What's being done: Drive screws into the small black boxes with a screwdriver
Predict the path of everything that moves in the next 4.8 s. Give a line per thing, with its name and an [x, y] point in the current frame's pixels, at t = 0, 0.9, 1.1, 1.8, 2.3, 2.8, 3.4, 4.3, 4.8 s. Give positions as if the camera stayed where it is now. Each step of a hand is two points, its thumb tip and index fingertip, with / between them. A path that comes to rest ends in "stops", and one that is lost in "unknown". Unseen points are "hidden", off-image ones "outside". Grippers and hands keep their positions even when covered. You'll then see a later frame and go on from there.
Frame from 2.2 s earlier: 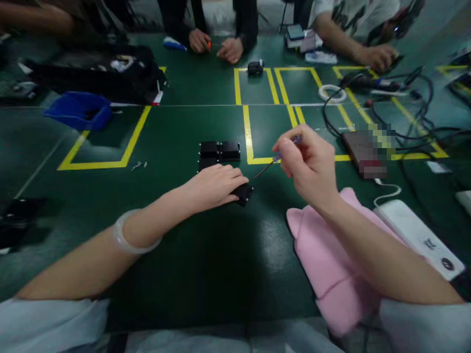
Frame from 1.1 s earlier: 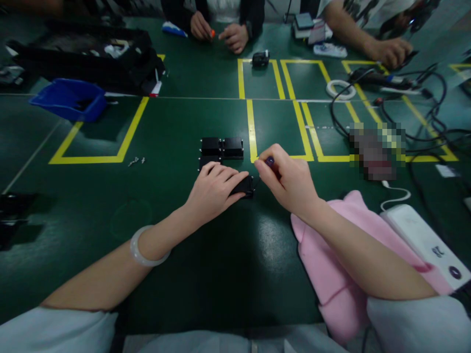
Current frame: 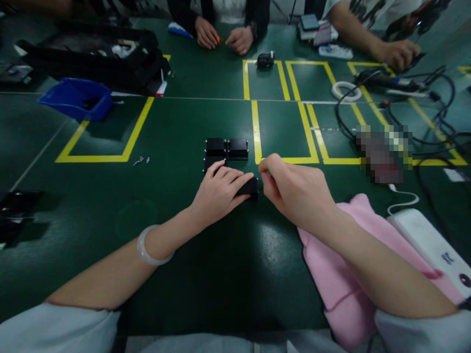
right hand: [265, 174]/[264, 175] [263, 169]/[269, 172] [271, 168]/[265, 167] [268, 171]/[263, 169] [265, 171]/[264, 169] [264, 170]/[267, 170] [268, 169]/[264, 165] [262, 174]/[266, 173] [268, 169]/[264, 166]

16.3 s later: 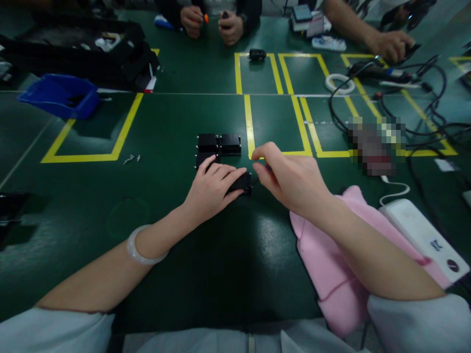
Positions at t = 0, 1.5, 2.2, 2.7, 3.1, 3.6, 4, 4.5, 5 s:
right hand: [256, 164]/[255, 160] [256, 166]/[256, 164] [255, 167]/[255, 164] [252, 167]/[256, 165] [256, 164]/[257, 167] [261, 163]/[258, 165] [260, 164]/[258, 166] [258, 167]/[254, 168] [253, 169]/[256, 170]

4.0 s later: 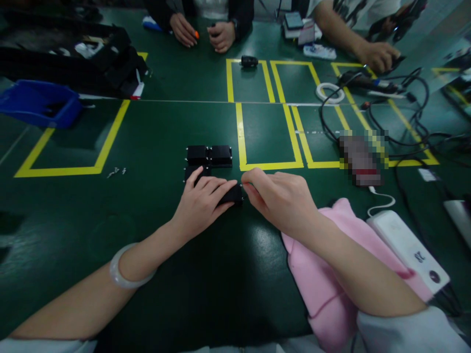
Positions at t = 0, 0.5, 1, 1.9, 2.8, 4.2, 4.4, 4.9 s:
small screwdriver with purple handle: [247, 192] [244, 197] [244, 202] [243, 202] [244, 201] stops
right hand: [248, 186]/[247, 185] [246, 189]/[244, 187] [241, 192]/[245, 190] [239, 194]/[244, 188] [240, 191]/[244, 184] [240, 189]/[246, 184] [244, 187]/[243, 180] [244, 187]/[244, 179]

